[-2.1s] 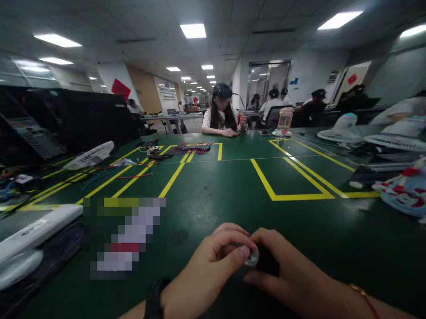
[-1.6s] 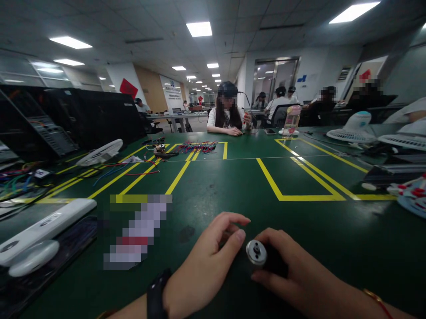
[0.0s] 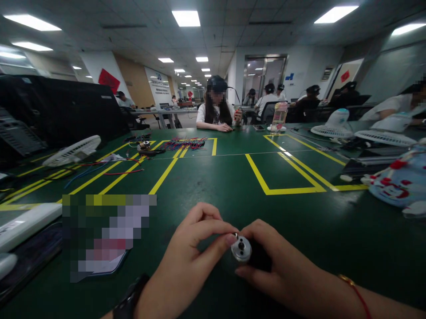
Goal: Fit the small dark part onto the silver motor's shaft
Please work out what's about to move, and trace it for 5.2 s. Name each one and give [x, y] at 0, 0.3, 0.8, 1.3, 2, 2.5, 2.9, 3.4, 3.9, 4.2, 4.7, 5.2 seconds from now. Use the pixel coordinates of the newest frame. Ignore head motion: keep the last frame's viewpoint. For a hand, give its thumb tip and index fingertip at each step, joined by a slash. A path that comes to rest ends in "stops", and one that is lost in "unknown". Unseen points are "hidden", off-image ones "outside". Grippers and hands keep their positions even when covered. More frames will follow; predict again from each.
small dark ring-shaped part: [237, 236] [225, 241] [226, 258] [226, 258] [227, 258] [236, 236] [240, 242] [240, 243] [241, 242] [241, 241] [220, 234] [223, 259]
left hand: [231, 235]/[240, 236] [222, 241]/[230, 244] [224, 258]/[234, 256] [211, 253]/[225, 252] [227, 263]/[229, 257] [230, 236]/[245, 229] [231, 241]/[251, 237] [216, 224]/[228, 223] [231, 241]/[248, 242] [239, 242]/[248, 244] [220, 233]/[224, 232] [222, 257]/[230, 261]
right hand: [246, 272]/[242, 251] [248, 271]/[244, 249] [249, 273]/[244, 249] [253, 271]/[245, 250] [250, 270]/[239, 244] [242, 273]/[236, 242] [243, 275]/[237, 246] [245, 274]/[237, 245] [244, 274]/[238, 245] [244, 271]/[238, 245] [246, 274]/[239, 247] [247, 274]/[240, 248]

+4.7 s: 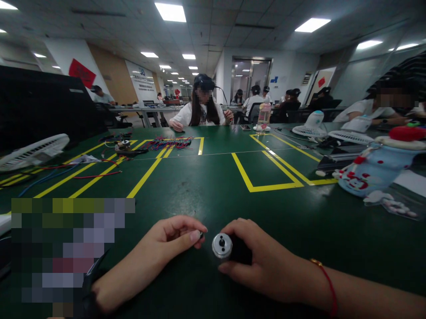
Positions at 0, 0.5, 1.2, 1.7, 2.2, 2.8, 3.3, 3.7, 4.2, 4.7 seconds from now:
small dark ring-shaped part: [202, 235] [205, 260] [205, 260] [206, 260] [207, 260] [220, 238] [222, 239] stops
left hand: [201, 233]/[206, 232] [203, 258]/[212, 261] [197, 254]/[215, 240] [200, 265]/[209, 257] [203, 267]/[209, 258] [214, 237]/[222, 236] [216, 239]/[228, 237] [215, 237]/[226, 237] [213, 239]/[226, 238] [213, 240]/[230, 235]

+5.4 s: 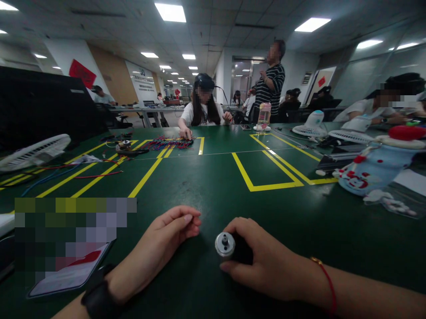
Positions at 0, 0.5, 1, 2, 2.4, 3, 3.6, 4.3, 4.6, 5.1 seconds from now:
small dark ring-shaped part: [225, 241] [225, 240] [225, 240] [211, 254] [208, 257] [208, 258] [209, 239] [223, 240] stops
left hand: [195, 217]/[201, 215] [202, 238]/[222, 241] [209, 227]/[225, 234] [210, 254]/[218, 258] [208, 254]/[218, 258] [190, 226]/[200, 229] [207, 241]/[212, 242] [217, 241]/[234, 236] [212, 236]/[230, 238] [202, 233]/[222, 243]

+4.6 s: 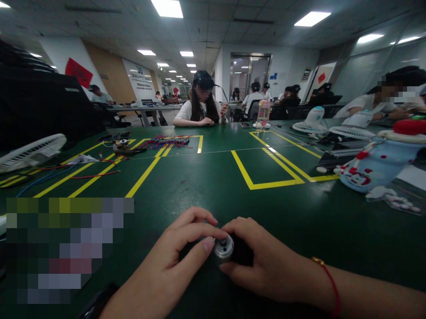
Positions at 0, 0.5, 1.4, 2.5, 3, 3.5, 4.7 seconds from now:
small dark ring-shaped part: [224, 241] [223, 241] [224, 242] [220, 233] [209, 256] [204, 259] [203, 260]
left hand: [211, 237]/[230, 238] [200, 234]/[221, 244] [187, 212]/[200, 224] [218, 232]/[221, 236] [207, 254]/[214, 261] [201, 256]/[212, 262] [197, 274]/[204, 261]

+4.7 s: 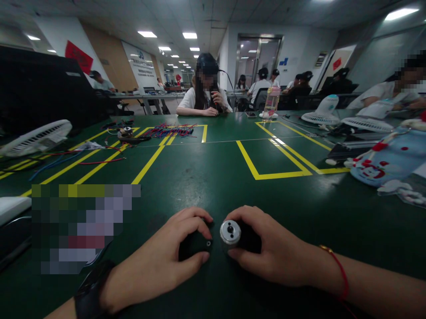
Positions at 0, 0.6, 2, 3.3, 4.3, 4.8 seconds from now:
small dark ring-shaped part: [208, 244] [221, 219] [229, 228] [215, 242] [211, 244] [215, 223]
left hand: [202, 255]/[209, 244] [214, 221]/[223, 218] [196, 209]/[206, 209] [211, 243]/[223, 241] [194, 241]/[209, 239] [212, 226]/[219, 225]

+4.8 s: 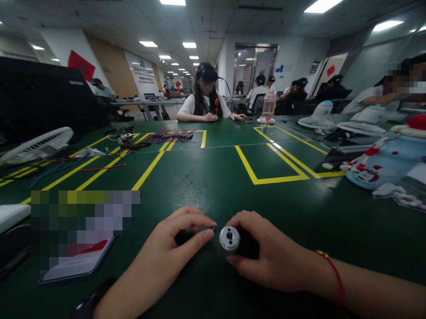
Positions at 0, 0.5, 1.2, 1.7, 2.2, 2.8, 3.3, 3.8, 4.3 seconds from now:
small dark ring-shaped part: [214, 229] [227, 233] [228, 235] [228, 235] [229, 233] [208, 237] [212, 249] stops
left hand: [211, 231]/[218, 231] [221, 235]/[236, 228] [198, 218]/[206, 220] [204, 226]/[210, 210] [225, 233]/[230, 235] [206, 236]/[212, 239] [208, 246]/[217, 249] [197, 247]/[215, 242] [207, 271]/[215, 239]

